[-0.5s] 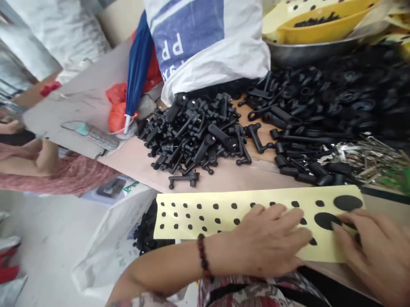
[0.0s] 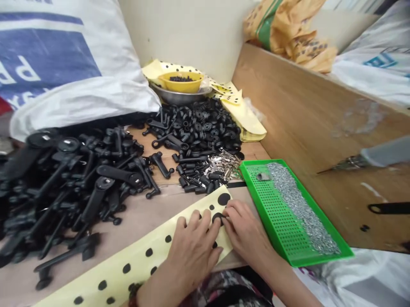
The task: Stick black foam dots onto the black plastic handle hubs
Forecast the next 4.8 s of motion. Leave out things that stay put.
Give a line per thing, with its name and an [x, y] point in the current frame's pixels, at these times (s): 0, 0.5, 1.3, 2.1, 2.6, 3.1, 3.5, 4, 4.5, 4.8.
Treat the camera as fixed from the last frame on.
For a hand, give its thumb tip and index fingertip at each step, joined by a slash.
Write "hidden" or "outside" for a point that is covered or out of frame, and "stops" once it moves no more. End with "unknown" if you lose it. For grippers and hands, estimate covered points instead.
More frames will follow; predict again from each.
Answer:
yellow foam dot backing sheet: [144, 256] [142, 263] [132, 263] stops
black plastic crank handle: [120, 176] [120, 176] [166, 204] [194, 223] [193, 225] stops
black foam ring dot: [218, 219] [213, 227] [213, 213] [206, 222] [204, 224] stops
left hand: [220, 246]/[218, 222] [204, 248]/[203, 235] [161, 215]/[161, 198] [192, 233]/[202, 212] [191, 237]/[207, 217] [191, 237]/[205, 214] [190, 237]/[204, 216] [193, 237]/[205, 219] [193, 239]/[206, 228] [197, 236]/[206, 228]
right hand: [229, 218]/[222, 221] [221, 228]/[222, 238] [220, 210]/[223, 221] [215, 219]/[221, 230] [212, 221]/[218, 230] [212, 222]/[217, 229] [212, 221]/[217, 230] [212, 221]/[219, 231] [211, 222]/[216, 231] [211, 223]/[215, 232]

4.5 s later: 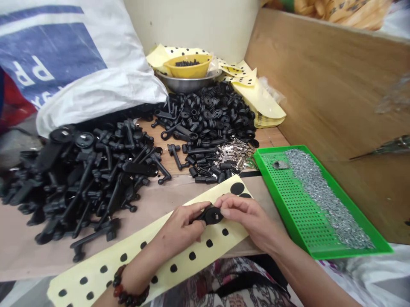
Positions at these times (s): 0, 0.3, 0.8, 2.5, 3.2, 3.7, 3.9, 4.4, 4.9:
yellow foam dot backing sheet: [147, 245] [147, 245] [147, 245] hidden [146, 253] [145, 252] [145, 254] [175, 245] [175, 245]
black plastic crank handle: [161, 168] [161, 168] [161, 168] [161, 168] [161, 168] [161, 168] [161, 168] [150, 165] [175, 197]
black foam ring dot: [245, 196] [245, 196] [245, 196] [245, 196] [221, 209] [222, 210] [218, 214] [217, 219] [219, 209]
left hand: [204, 225]/[217, 216] [208, 223]/[217, 216] [215, 214]/[214, 212] unknown
right hand: [222, 210]/[227, 219] [222, 210]/[226, 219] [220, 212]/[225, 222] [245, 206]/[242, 209] [234, 207]/[226, 210] [230, 210]/[229, 220] [227, 215]/[226, 225] [228, 214]/[227, 222] [228, 205]/[233, 215]

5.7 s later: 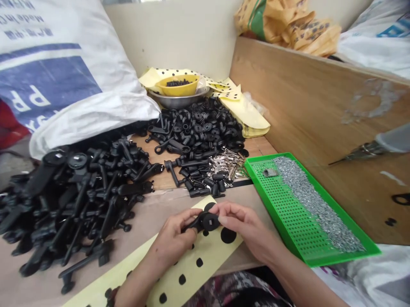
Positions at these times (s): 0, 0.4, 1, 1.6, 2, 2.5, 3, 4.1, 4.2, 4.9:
yellow foam dot backing sheet: [173, 269] [173, 269] [173, 269] [173, 269] [173, 269] [173, 269] [169, 267] [146, 294] [149, 289] [161, 269]
black plastic crank handle: [199, 223] [198, 224] [198, 224] [200, 225] [200, 226] [193, 249] hidden hidden hidden hidden
black foam ring dot: [210, 222] [210, 221] [209, 221] [208, 225] [207, 225] [194, 246] hidden hidden hidden hidden
black foam ring dot: [228, 235] [228, 235] [228, 235] [228, 235] [228, 235] [228, 235] [228, 235] [214, 268] [215, 267] [224, 247]
left hand: [196, 234]/[208, 216] [196, 236]/[209, 217] [203, 229]/[211, 218] [207, 224]/[209, 225] [207, 224]/[206, 220] [196, 255]/[198, 241] [170, 292]/[179, 268] [209, 259]/[216, 265] [208, 257]/[216, 262] [207, 246]/[218, 215]
right hand: [219, 218]/[227, 227] [217, 219]/[224, 226] [216, 219]/[223, 227] [214, 225]/[219, 231] [223, 219]/[214, 220] [201, 252]/[179, 245] [241, 228]/[236, 235] [222, 260]/[220, 273] [223, 259]/[220, 272] [233, 246]/[233, 256]

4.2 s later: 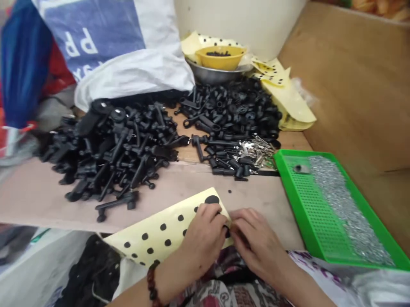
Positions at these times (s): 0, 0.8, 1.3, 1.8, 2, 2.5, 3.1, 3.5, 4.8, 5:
yellow foam dot backing sheet: [172, 230] [191, 213] [221, 215] stops
black plastic crank handle: [199, 148] [199, 148] [199, 148] [190, 141] [196, 158] [208, 196] [219, 198] stops
black foam ring dot: [227, 232] [246, 214] [242, 208] [237, 201] [248, 195] [253, 192] [245, 194] stops
left hand: [223, 223]/[229, 229] [223, 214]/[240, 190] [199, 164]/[202, 153] [192, 141]/[188, 130] [198, 160]/[203, 151] [214, 199]/[217, 184] [222, 204]/[228, 193] [218, 205]/[230, 194] [235, 199]/[233, 204] [234, 197]/[232, 200]
right hand: [237, 227]/[233, 237] [250, 219]/[250, 227] unknown

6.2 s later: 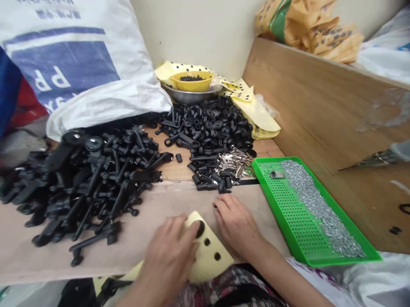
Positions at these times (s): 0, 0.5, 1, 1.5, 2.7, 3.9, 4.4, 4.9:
yellow foam dot backing sheet: [195, 258] [184, 270] [189, 267] [180, 266] [175, 280] outside outside [163, 285]
black foam ring dot: [199, 229] [196, 239] [194, 239] [194, 240] [193, 258] [199, 251] [203, 239] [217, 216]
left hand: [187, 239]/[194, 228] [199, 231]/[205, 229] [197, 233]/[204, 224] [200, 234]/[206, 225] outside unknown
right hand: [219, 208]/[213, 212] [212, 234]/[206, 231] [213, 230]/[208, 236] [211, 234]/[211, 247] [217, 246]/[220, 252] [221, 238]/[224, 244] [220, 232]/[223, 237] [224, 214]/[229, 219]

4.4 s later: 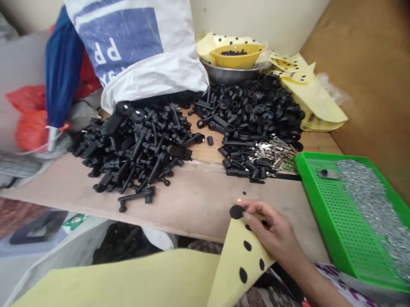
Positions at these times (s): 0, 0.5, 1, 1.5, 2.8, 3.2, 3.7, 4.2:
yellow foam dot backing sheet: [186, 277] [198, 238] [220, 229] [236, 224] [250, 202] stops
black plastic crank handle: [193, 140] [193, 140] [193, 140] [193, 140] [184, 127] [196, 128] [237, 186] [248, 189]
black foam ring dot: [236, 211] [248, 195] [267, 193] [262, 196] [257, 196] [264, 193] [275, 187] [265, 189]
right hand: [247, 213]/[250, 219] [256, 197]/[259, 203] [282, 193]/[285, 199] [275, 199]/[277, 204] [272, 198]/[271, 204] [276, 195]/[279, 203] [291, 187]/[293, 199] [280, 189]/[285, 199]

